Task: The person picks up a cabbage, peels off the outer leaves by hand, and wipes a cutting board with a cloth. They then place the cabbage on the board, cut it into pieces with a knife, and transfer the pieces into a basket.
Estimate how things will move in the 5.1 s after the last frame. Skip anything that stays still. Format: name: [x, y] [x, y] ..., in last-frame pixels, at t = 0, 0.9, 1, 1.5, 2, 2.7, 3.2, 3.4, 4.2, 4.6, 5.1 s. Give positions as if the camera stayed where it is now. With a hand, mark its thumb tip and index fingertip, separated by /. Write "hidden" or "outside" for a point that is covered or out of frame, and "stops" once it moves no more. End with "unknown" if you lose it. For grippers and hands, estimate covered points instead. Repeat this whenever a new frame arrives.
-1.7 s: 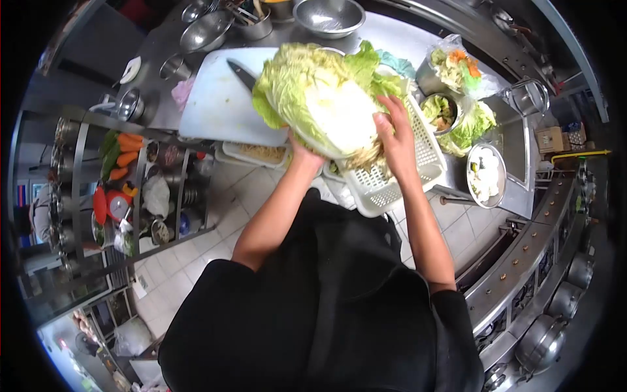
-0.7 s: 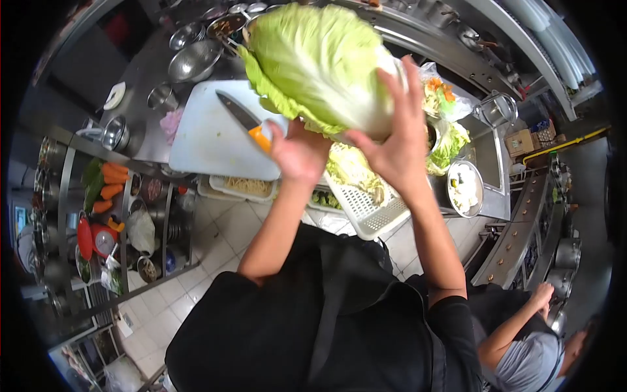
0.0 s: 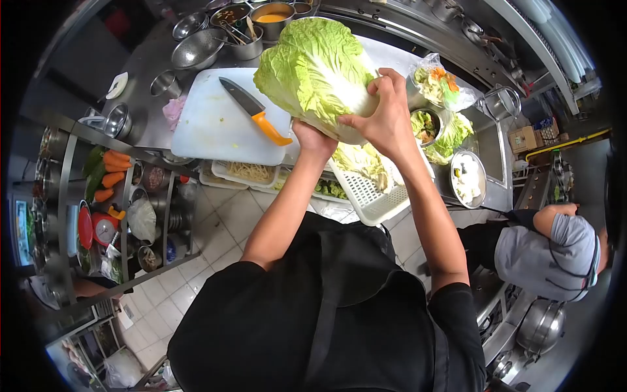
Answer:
napa cabbage head: [315, 78] [342, 80] [329, 99] [293, 90] [326, 61] [313, 56] [302, 123] [299, 121] [312, 89] [317, 92] [310, 120]
green cabbage leaf: hidden [480, 84] [441, 86] hidden hidden hidden hidden hidden hidden hidden hidden
green cabbage leaf: hidden hidden hidden hidden [489, 144] [428, 112] [378, 94] [378, 94] [378, 94] hidden hidden
left hand: [307, 98]/[318, 76] [326, 82]/[348, 68] [311, 97]/[332, 83] [289, 84]/[308, 71] [296, 73]/[320, 52] [281, 76]/[303, 62] [287, 116]/[308, 105] [287, 114]/[309, 103] unknown
right hand: [345, 117]/[375, 91] [453, 117]/[453, 101] [443, 126]/[434, 110] [351, 140]/[358, 102] [414, 91]/[428, 91] [407, 115]/[387, 86] [339, 172]/[354, 134] [345, 164]/[358, 132] [349, 137]/[366, 90] [366, 131]/[370, 88] [352, 131]/[360, 86]

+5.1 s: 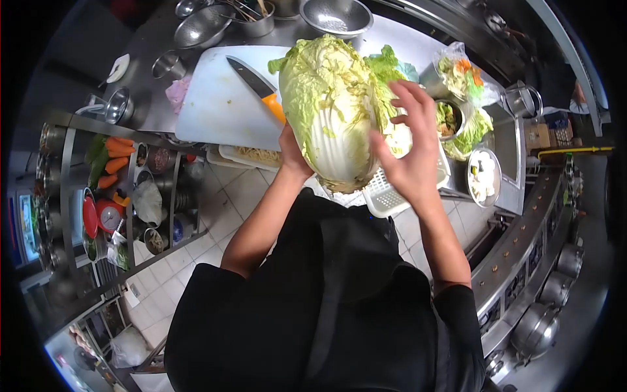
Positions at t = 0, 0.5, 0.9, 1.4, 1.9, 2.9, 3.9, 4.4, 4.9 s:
napa cabbage head: [328, 111] [329, 104] [317, 62] [298, 64] [279, 30] [309, 59] [314, 54] [328, 69] [341, 76]
left hand: [291, 111]/[321, 96] [303, 114]/[328, 91] [283, 77]/[314, 54] [282, 85]/[310, 63] [258, 53]/[280, 28] [283, 69]/[303, 46] [284, 72]/[306, 44] [307, 93]/[333, 74] [322, 83]/[345, 74]
right hand: [378, 133]/[391, 83] [351, 116]/[358, 76] [345, 114]/[370, 92] [307, 127]/[312, 125] [295, 85]/[321, 36] [405, 141]/[424, 124] [345, 118]/[365, 77] [340, 154]/[347, 154] [412, 140]/[416, 120]

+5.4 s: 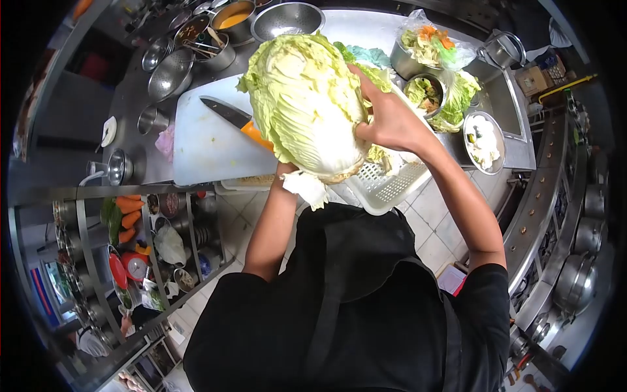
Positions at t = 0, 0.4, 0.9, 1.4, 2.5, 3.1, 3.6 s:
napa cabbage head: [306, 106] [319, 110] [315, 91] [268, 100] [278, 90] [327, 110] [358, 126]
green cabbage leaf: hidden [366, 79] [407, 34] [442, 75] hidden hidden hidden
left hand: [296, 118]/[315, 107] [302, 132]/[318, 125] [280, 105]/[303, 81] [240, 115]/[261, 87] [245, 108]/[265, 80] [286, 122]/[307, 91] [326, 134]/[338, 106]
right hand: [362, 124]/[353, 74] [363, 111]/[370, 106] [396, 62]/[393, 46] [417, 105]/[406, 88] [352, 99]/[339, 70] [410, 104]/[398, 88] [433, 118]/[431, 105]

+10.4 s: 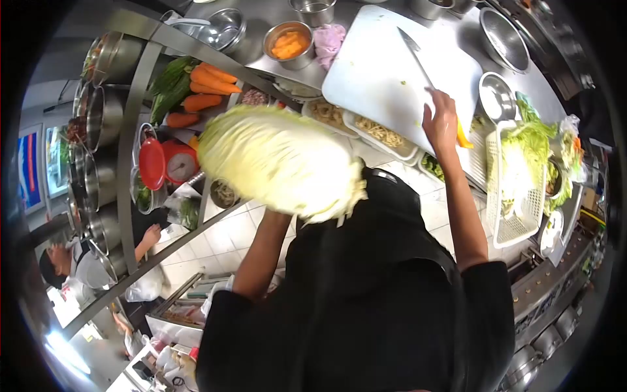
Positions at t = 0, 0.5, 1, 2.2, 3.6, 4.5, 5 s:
napa cabbage head: hidden hidden [347, 36] [402, 95] [388, 77] stops
orange-handled knife: [433, 86] [433, 86] [433, 86] [475, 121] [446, 119] [460, 203] [456, 223]
right hand: [427, 108]/[426, 89] [420, 157]/[421, 141] [521, 143]/[535, 125] [486, 168]/[486, 157] [458, 168]/[460, 153] [457, 229]/[458, 230] [453, 251]/[455, 252]

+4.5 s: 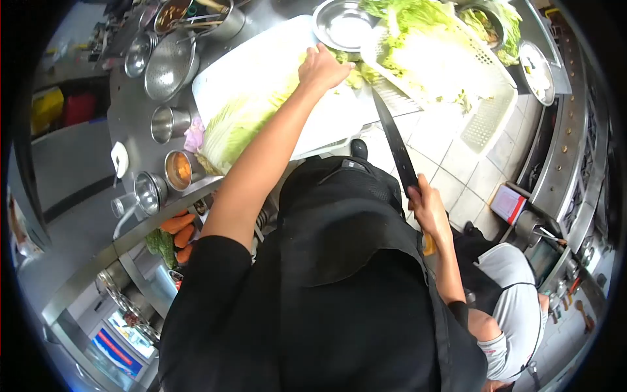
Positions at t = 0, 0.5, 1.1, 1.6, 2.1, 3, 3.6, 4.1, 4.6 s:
napa cabbage head: [238, 125] [238, 125] [238, 125] [242, 128] [241, 131] [235, 136] stops
orange-handled knife: [400, 157] [422, 169] [413, 153] [309, 110] [276, 112] [264, 125] [284, 125] [253, 113] [264, 141]
left hand: [350, 67]/[323, 55] [362, 72]/[355, 58] [468, 68]/[442, 17] [253, 151]/[220, 103] [251, 142]/[224, 112] [241, 153]/[209, 121] [242, 152]/[213, 124] [240, 160]/[203, 131] [240, 156]/[205, 130]
right hand: [412, 188]/[415, 186] [434, 201]/[439, 199] [435, 182]/[439, 178] [356, 148]/[350, 135] [293, 137]/[293, 125] [302, 165]/[294, 149] [296, 150]/[294, 138] [275, 151]/[276, 133] [278, 163]/[275, 152]

